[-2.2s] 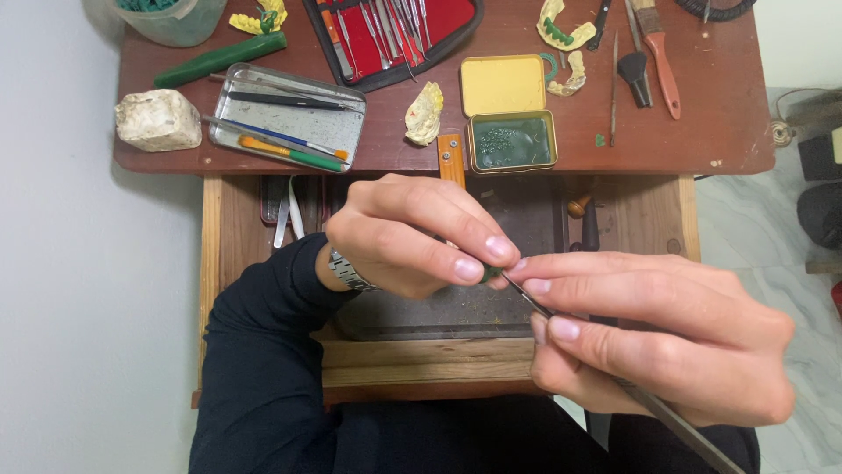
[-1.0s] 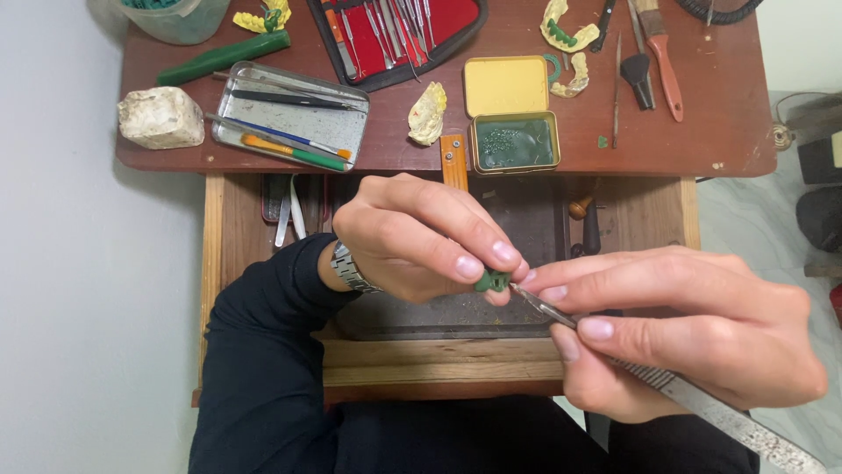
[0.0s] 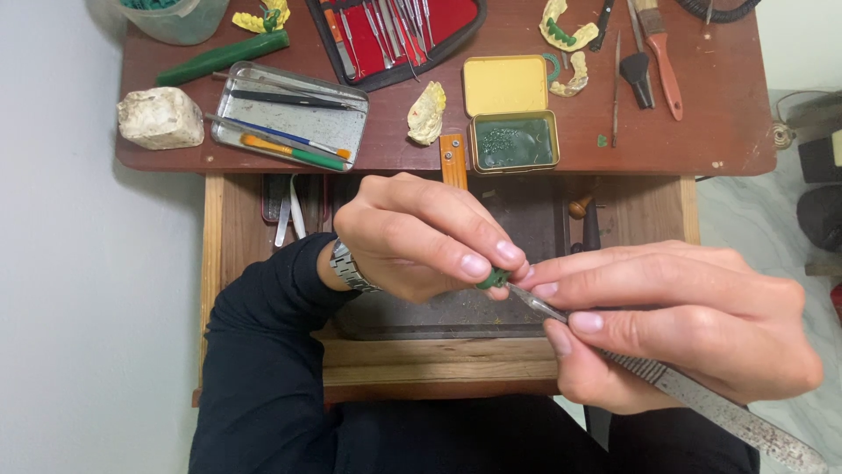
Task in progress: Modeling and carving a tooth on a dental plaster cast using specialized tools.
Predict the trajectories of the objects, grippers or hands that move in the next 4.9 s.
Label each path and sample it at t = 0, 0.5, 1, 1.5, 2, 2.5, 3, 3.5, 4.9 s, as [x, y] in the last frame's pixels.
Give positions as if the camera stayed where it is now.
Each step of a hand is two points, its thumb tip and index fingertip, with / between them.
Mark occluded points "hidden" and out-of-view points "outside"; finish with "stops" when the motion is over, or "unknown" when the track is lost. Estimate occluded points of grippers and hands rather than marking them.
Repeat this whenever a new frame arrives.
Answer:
right hand: [542, 328]/[581, 333] [543, 327]/[580, 330] [547, 328]/[577, 334] [551, 327]/[591, 331] [555, 330]/[597, 325] [553, 335]/[590, 329] [571, 353]/[595, 325] [556, 357]/[572, 323] [550, 344]/[582, 319]

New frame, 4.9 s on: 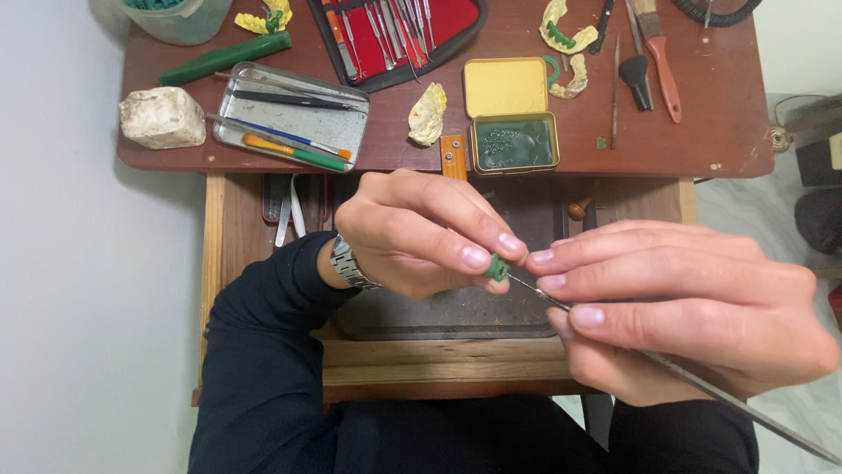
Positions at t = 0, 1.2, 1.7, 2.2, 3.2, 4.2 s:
steel scalpel: [676, 371] [652, 376] stops
right hand: [550, 342]/[581, 316] [550, 351]/[572, 329] [545, 344]/[573, 333] [546, 332]/[576, 329] stops

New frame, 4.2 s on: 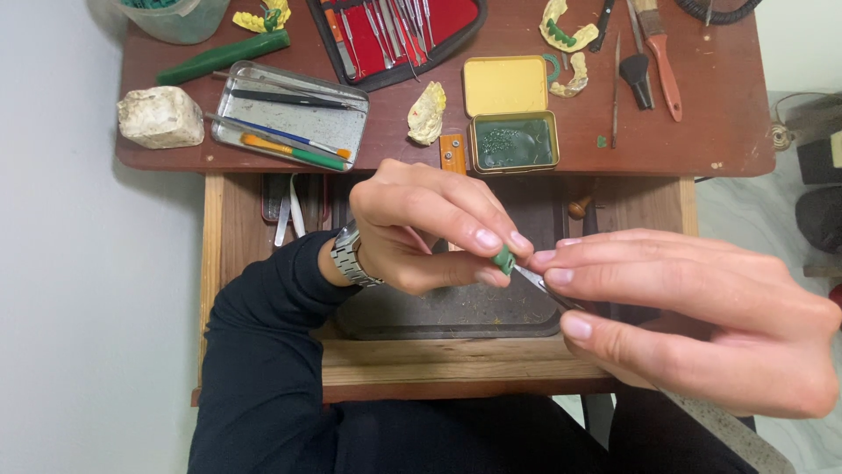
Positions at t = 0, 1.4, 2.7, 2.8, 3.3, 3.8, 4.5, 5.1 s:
small green wax tooth model: [504, 259] [504, 262] [508, 268] [505, 269] [503, 273] [498, 281] stops
steel scalpel: [651, 379] [683, 367] [676, 371] [675, 371] [675, 372] [679, 372] [675, 373] [684, 371]
left hand: [504, 282]/[489, 248] [504, 281]/[481, 251] [505, 280]/[491, 268] [502, 279]/[487, 267] [502, 280]/[484, 274] stops
right hand: [560, 340]/[582, 325] [569, 319]/[599, 314] [556, 323]/[578, 315] [554, 322]/[577, 314] [552, 328]/[579, 316] [552, 327]/[589, 322] [552, 332]/[587, 321] [563, 332]/[597, 318]

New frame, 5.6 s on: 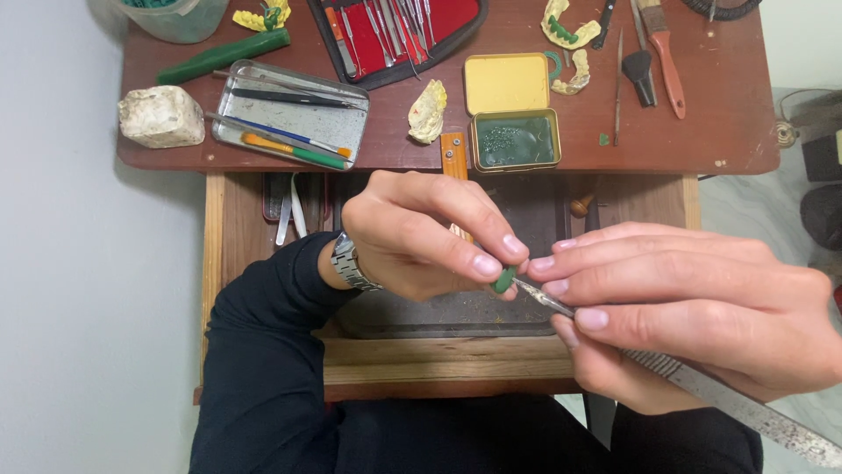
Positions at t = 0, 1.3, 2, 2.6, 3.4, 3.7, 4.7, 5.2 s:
steel scalpel: [679, 375] [676, 376] [673, 371] [675, 369] [671, 372] [675, 372] [667, 374] [662, 373]
left hand: [504, 281]/[489, 274] [499, 276]/[487, 268] [504, 286]/[488, 272] [498, 278]/[489, 270] [502, 283]/[490, 263] [500, 278]/[488, 265] [495, 269]/[478, 261] [494, 264]/[479, 263]
right hand: [555, 330]/[587, 320] [553, 337]/[575, 324] [554, 336]/[578, 324] [550, 321]/[584, 321] [550, 334]/[583, 322] [548, 327]/[585, 322] [552, 337]/[576, 317] [542, 334]/[566, 318]

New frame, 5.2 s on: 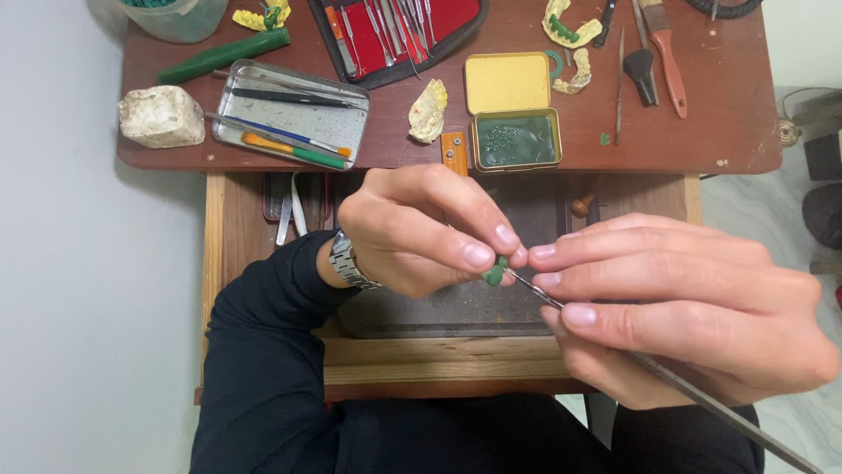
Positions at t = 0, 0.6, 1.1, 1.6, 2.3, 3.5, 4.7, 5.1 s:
small green wax tooth model: [496, 271] [499, 273] [500, 273] [499, 279] [505, 259] [525, 252] [523, 260] [522, 266]
steel scalpel: [666, 375] [656, 376] [654, 383] [678, 376] [684, 362] [651, 360] [694, 357] [691, 365]
left hand: [496, 263]/[481, 262] [502, 262]/[491, 273] [502, 257]/[492, 271] [508, 290]/[494, 272] [502, 260]/[486, 268] [519, 276]/[495, 245] [514, 281]/[481, 251] [516, 287]/[491, 257]
right hand: [545, 335]/[569, 319] [555, 338]/[565, 325] [548, 338]/[579, 336] [559, 337]/[583, 329] [571, 338]/[602, 310] [548, 309]/[567, 298] [576, 333]/[607, 309] [597, 357]/[596, 327]

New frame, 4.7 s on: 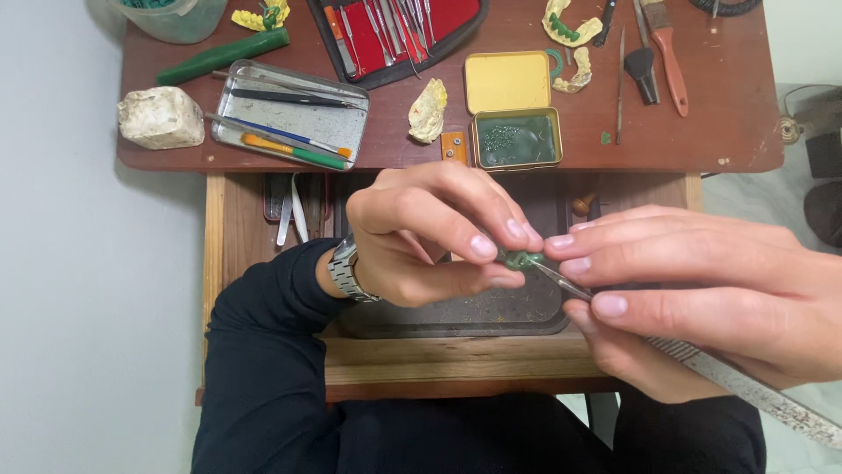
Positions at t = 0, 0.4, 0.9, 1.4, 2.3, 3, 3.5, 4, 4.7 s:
small green wax tooth model: [522, 261] [522, 267] [515, 265] [522, 273] [520, 280] stops
steel scalpel: [693, 357] [690, 365] [679, 371] [686, 373] [676, 380] [675, 387] [679, 386] [682, 381] [673, 385]
left hand: [514, 281]/[481, 252] [516, 288]/[490, 258] [515, 288]/[488, 272] [510, 298]/[508, 268] [511, 305]/[504, 272] stops
right hand: [575, 333]/[607, 310] [597, 357]/[596, 327] [591, 357]/[604, 321] [592, 356]/[599, 336] [582, 345]/[591, 343] [582, 335]/[598, 337] [591, 343]/[602, 337] [607, 363]/[602, 342] [583, 359]/[590, 344]

